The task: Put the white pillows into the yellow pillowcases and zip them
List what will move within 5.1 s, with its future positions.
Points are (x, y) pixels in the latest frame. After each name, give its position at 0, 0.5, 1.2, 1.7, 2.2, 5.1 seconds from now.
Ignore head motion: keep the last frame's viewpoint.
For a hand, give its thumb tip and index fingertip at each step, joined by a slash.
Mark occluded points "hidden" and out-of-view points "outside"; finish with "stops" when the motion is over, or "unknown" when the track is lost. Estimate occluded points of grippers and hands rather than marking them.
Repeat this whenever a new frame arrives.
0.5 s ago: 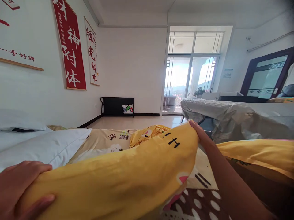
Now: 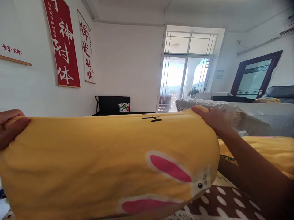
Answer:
pillow in yellow bunny pillowcase: (113, 166) (127, 168) (133, 170) (133, 172) (126, 170) (122, 173)
right hand: (193, 108)/(199, 118) (200, 129)/(194, 131) (178, 157)/(177, 144) (181, 153)/(174, 150) (168, 141)/(167, 142) (166, 141)/(166, 147)

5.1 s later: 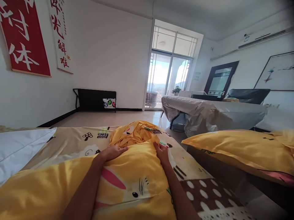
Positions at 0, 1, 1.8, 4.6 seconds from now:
pillow in yellow bunny pillowcase: (103, 186) (106, 191) (98, 206) (91, 190)
left hand: (128, 147)/(121, 157) (167, 185)/(158, 187) (137, 175)/(138, 166) (139, 157)/(140, 148)
right hand: (155, 141)/(155, 148) (149, 165)/(144, 161) (137, 144)/(135, 142) (138, 144)/(134, 144)

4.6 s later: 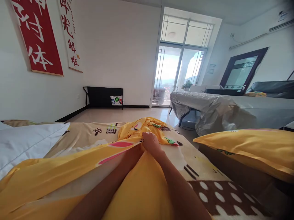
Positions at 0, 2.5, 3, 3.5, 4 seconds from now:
pillow in yellow bunny pillowcase: (101, 182) (105, 177) stops
right hand: (147, 141)/(142, 140) (147, 144)/(143, 135) (147, 143)/(144, 129) (147, 143)/(146, 128) (145, 145)/(143, 131)

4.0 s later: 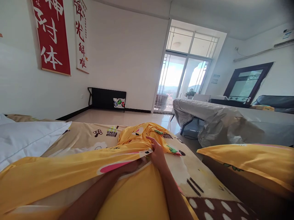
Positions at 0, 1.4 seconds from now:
left hand: (146, 156)/(149, 152) (152, 160)/(154, 150)

